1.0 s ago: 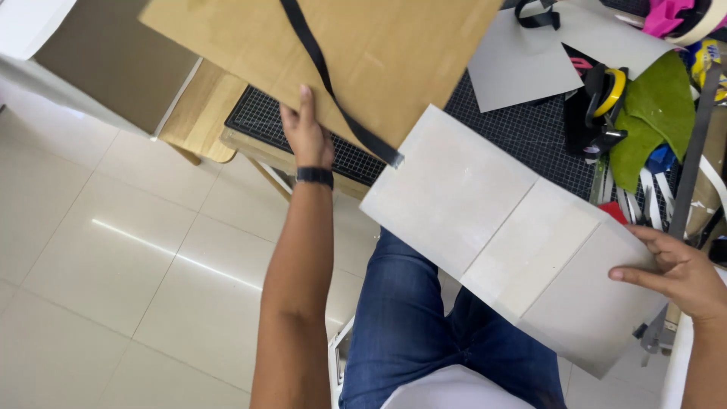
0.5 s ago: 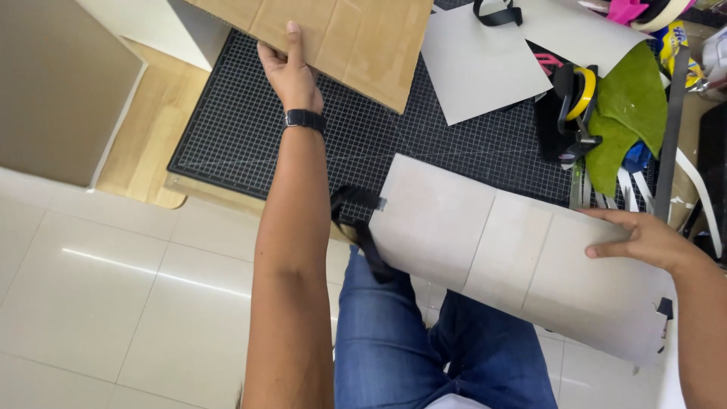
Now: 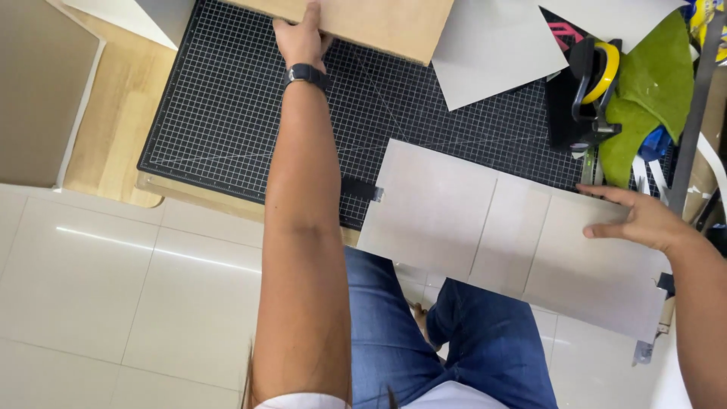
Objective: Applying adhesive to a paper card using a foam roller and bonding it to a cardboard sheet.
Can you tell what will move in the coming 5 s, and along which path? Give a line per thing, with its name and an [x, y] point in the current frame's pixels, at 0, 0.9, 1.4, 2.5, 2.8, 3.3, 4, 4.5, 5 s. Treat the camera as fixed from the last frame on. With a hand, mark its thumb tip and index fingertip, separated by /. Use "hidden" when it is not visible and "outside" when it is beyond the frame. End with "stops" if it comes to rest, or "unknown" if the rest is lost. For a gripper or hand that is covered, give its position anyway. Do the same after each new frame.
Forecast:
brown cardboard sheet: [358, 20] [362, 98] stops
grey three-panel board with black ribbons: [511, 236] [633, 240] stops
white paper card: [495, 48] [498, 47] [666, 106] [464, 237] [461, 212] [456, 199] [460, 209] [437, 211] [437, 211]
left hand: [314, 2]/[292, 7] [339, 188]/[333, 165] [373, 245]/[370, 220] [378, 265]/[372, 243] [376, 248]/[373, 232] [367, 230]/[365, 209] [359, 265]/[354, 250] [365, 264]/[355, 249] [366, 261]/[356, 249]
right hand: [583, 231]/[579, 187] [507, 69]/[502, 86] outside [553, 243]/[557, 239] [545, 233]/[544, 222] [547, 222]/[558, 226] [536, 232]/[556, 244] stops

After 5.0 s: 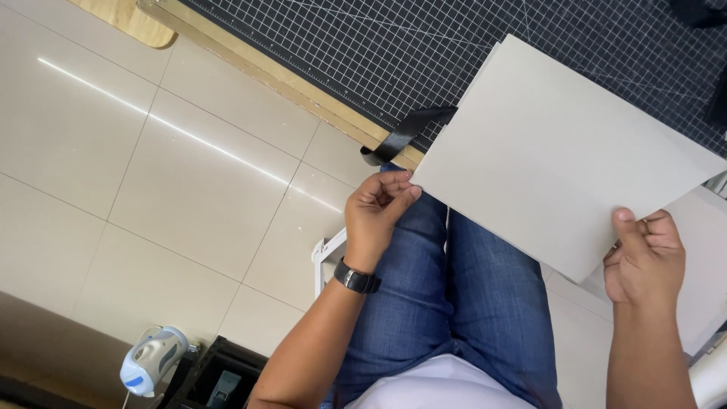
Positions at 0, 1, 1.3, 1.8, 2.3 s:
right hand: [622, 209]/[645, 231] [623, 208]/[646, 216] stops

